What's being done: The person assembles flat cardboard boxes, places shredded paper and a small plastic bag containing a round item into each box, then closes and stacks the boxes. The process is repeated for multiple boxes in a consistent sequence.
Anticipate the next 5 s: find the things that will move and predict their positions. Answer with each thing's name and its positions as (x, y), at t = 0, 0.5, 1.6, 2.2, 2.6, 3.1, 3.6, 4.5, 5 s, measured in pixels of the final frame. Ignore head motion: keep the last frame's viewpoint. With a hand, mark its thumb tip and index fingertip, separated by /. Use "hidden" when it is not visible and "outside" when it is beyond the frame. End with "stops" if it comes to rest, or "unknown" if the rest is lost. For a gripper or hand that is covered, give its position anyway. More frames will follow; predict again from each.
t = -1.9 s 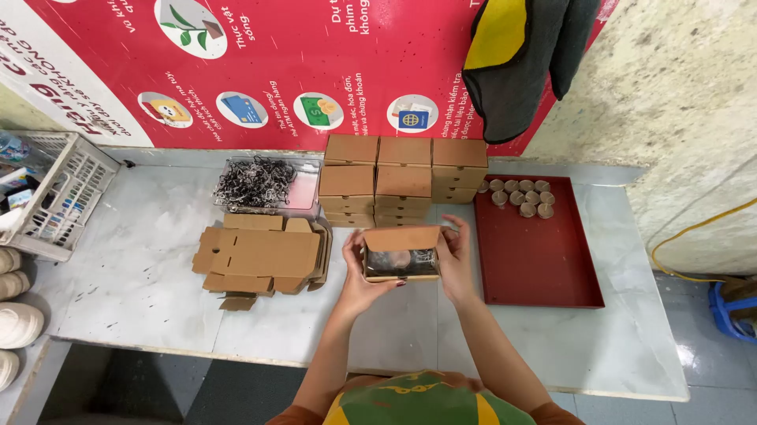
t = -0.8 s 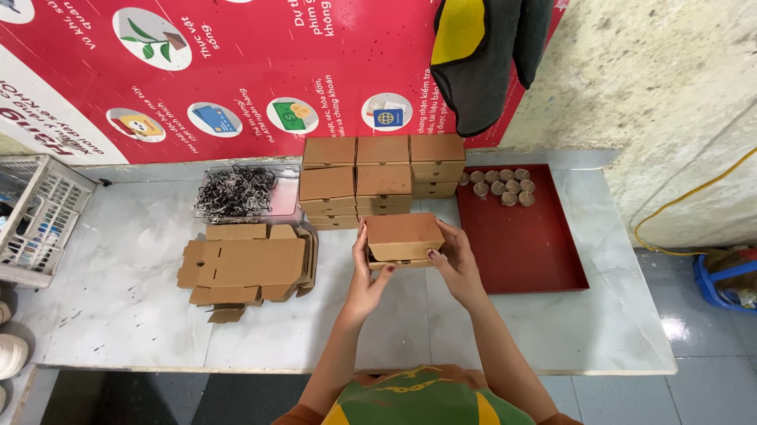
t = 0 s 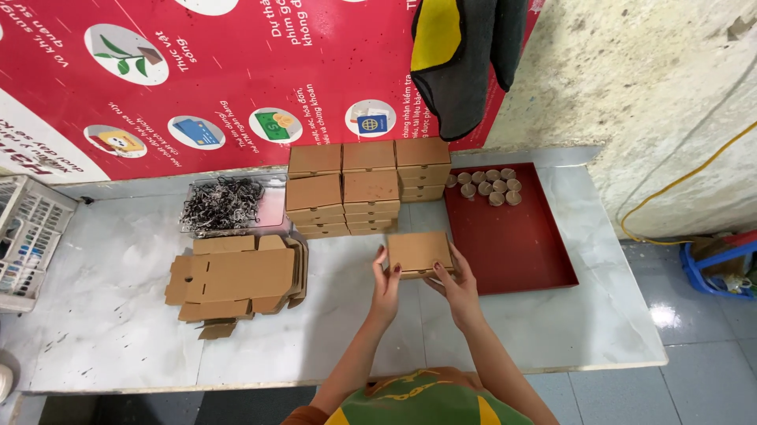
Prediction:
small brown cardboard box: (419, 254) (432, 222) (420, 216) (427, 212) stops
foldable brown cardboard box: (234, 276) (234, 276) (234, 276) (225, 284) (197, 271) (295, 244) (374, 261) (400, 286) (406, 290)
left hand: (397, 269)/(387, 249) (335, 233)/(309, 217) (319, 245)/(301, 225) (292, 288)/(286, 285) (213, 281)/(211, 273) (315, 296)/(321, 280) (328, 264)/(317, 244) (373, 316)/(375, 265) (381, 309)/(385, 269)
right hand: (438, 264)/(445, 244) (444, 230)/(455, 226) (422, 235)/(440, 211) (349, 279)/(351, 265) (293, 309)/(286, 278) (336, 271)/(345, 257) (421, 253)/(422, 246) (404, 298)/(411, 276) (443, 289)/(454, 269)

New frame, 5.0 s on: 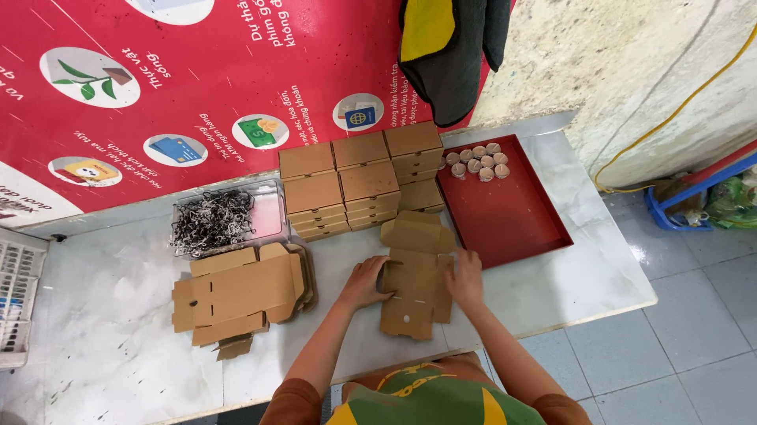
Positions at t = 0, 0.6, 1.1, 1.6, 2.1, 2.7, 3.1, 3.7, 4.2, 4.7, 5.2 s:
foldable brown cardboard box: (415, 274) (414, 268) (421, 270) (434, 248) (423, 239) (423, 241) (424, 243) (413, 269) (372, 255) (348, 253) (348, 253)
left hand: (391, 297)/(389, 257) (404, 292)/(393, 252) (391, 331)/(398, 258) (405, 285)/(417, 255) (407, 283)/(401, 237) (410, 279)/(406, 270) (415, 280)/(393, 242) (416, 291)/(383, 251) (379, 286)/(350, 250) (317, 275)/(313, 267) (216, 238)/(202, 217)
right hand: (446, 267)/(454, 247) (431, 307)/(427, 256) (442, 302)/(437, 266) (449, 284)/(456, 254) (434, 265)/(445, 234) (428, 278)/(431, 272) (444, 262)/(448, 249) (435, 249)/(434, 244) (391, 248)/(391, 237) (328, 265)/(327, 250) (227, 237)/(193, 217)

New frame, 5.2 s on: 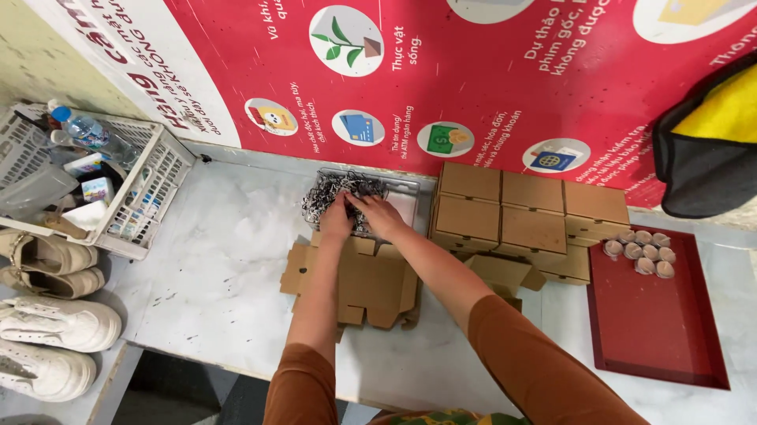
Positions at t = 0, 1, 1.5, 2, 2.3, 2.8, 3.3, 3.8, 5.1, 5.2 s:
foldable brown cardboard box: (502, 276) (502, 276) (502, 276) (502, 276) (504, 303) (498, 288) stops
clump of black and white shredded paper: (358, 195) (391, 186) (476, 208) (558, 291) (561, 298) (501, 303) (489, 305) (500, 305) (493, 309) (492, 311)
left hand: (350, 217)/(345, 193) (385, 205)/(368, 168) (375, 220)/(373, 205) (469, 273)/(471, 239) (487, 292)/(497, 281) (487, 297)/(491, 289) (475, 314)/(485, 299) (492, 321)/(483, 308) (450, 288)/(456, 275) (421, 256)/(425, 244)
right hand: (368, 223)/(347, 194) (407, 170)/(400, 165) (505, 196)/(497, 190) (590, 288)/(585, 271) (589, 297)/(584, 280) (525, 306)/(519, 292) (501, 318)/(498, 307) (521, 311)/(506, 302) (523, 314)/(512, 314) (514, 308)/(503, 305)

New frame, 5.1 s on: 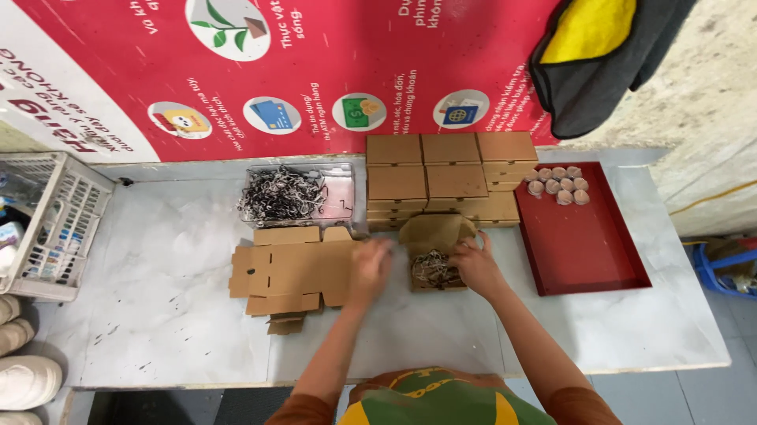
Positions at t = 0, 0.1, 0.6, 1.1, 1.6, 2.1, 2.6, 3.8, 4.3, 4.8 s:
small clear plastic bag: hidden hidden hidden hidden hidden hidden (313, 194) (414, 235) (472, 255) (537, 266)
left hand: (388, 257)/(391, 243) (356, 233)/(357, 221) (353, 230)/(353, 218) (282, 187)/(283, 174) (303, 207)/(296, 195) (305, 203)/(294, 192) (302, 200)/(295, 195) (404, 241)/(408, 236) (475, 256)/(473, 241) (531, 268)/(535, 258)
right hand: (460, 266)/(451, 269) (450, 262)/(440, 261) (377, 255)/(369, 256) (349, 219)/(339, 217) (323, 213)/(310, 203) (320, 203)/(321, 185) (324, 187)/(325, 183) (428, 251)/(429, 233) (492, 269)/(495, 260) (545, 280)/(545, 264)

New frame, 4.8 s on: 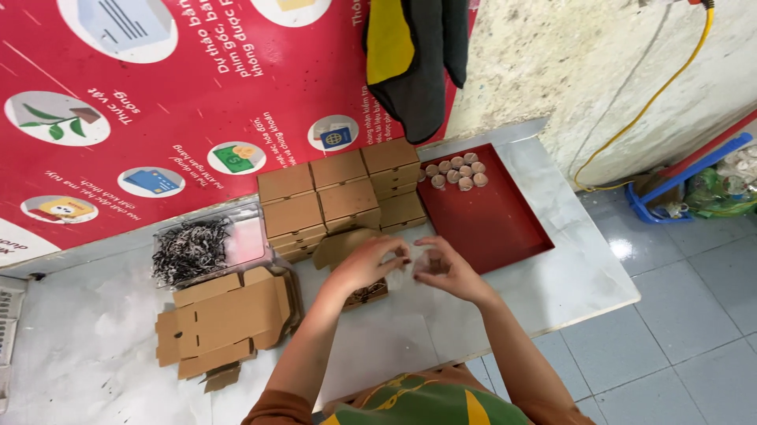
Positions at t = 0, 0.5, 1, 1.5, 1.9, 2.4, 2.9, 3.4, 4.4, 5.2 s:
foldable brown cardboard box: (355, 267) (355, 267) (355, 267) (355, 267) (355, 267) (355, 267) (355, 267) (355, 267) (352, 272) (371, 257)
clump of black and white shredded paper: (367, 292) (367, 292) (367, 292) (367, 292) (367, 292) (367, 292) (367, 292) (367, 292) (356, 285) (376, 268)
small clear plastic bag: (408, 264) (410, 250) (410, 244) (404, 247) (392, 259) (390, 260) (383, 252) (369, 259) (355, 291) (376, 280)
small round tealight-like item: (438, 181) (438, 181) (438, 181) (438, 183) (432, 207) (390, 252) (385, 260) (368, 264) (357, 291) (375, 283)
left hand: (404, 268)/(406, 257) (407, 240)/(408, 239) (405, 243)/(403, 241) (400, 251)/(399, 246) (390, 257)/(391, 253) (392, 276)/(397, 269) (368, 265)/(370, 257) (345, 270)/(341, 264) (356, 304)/(324, 277) (383, 312)/(342, 263)
right hand: (417, 276)/(416, 260) (439, 269)/(435, 273) (434, 200)/(446, 183) (432, 189)/(443, 179) (440, 214)/(437, 196) (405, 256)/(388, 243) (405, 253)/(399, 241) (396, 255)/(391, 253) (374, 287)/(380, 265) (413, 254)/(409, 252)

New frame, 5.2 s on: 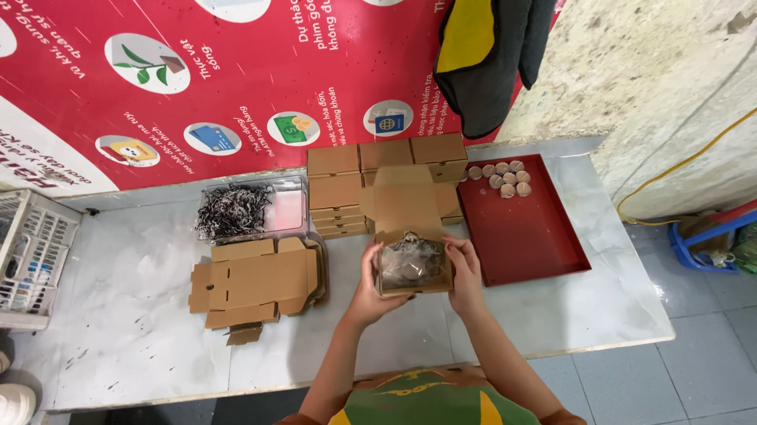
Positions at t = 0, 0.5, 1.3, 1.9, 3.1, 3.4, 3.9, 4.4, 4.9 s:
foldable brown cardboard box: (410, 242) (404, 239) (408, 237) (407, 235) (437, 198) (444, 200) stops
clump of black and white shredded paper: (412, 255) (406, 240) hidden hidden hidden hidden hidden hidden hidden
small clear plastic bag: (412, 266) (404, 248) hidden hidden hidden hidden hidden hidden hidden
small round tealight-like item: (409, 269) (403, 248) hidden hidden hidden hidden hidden hidden hidden
left hand: (414, 298)/(383, 243) (407, 274)/(355, 219) (399, 261)/(367, 216) (383, 249)/(376, 227) (404, 242)/(394, 225) (350, 232)/(332, 213) (323, 222)/(295, 207) (317, 216)/(308, 202) (276, 222)/(275, 216)
right hand: (452, 247)/(448, 244) (448, 231)/(438, 223) (445, 242)/(440, 213) (437, 248)/(433, 230) (451, 209)/(467, 195) (416, 218)/(423, 191) (412, 207)/(422, 189) (413, 202)/(419, 189) (305, 266)/(309, 251)

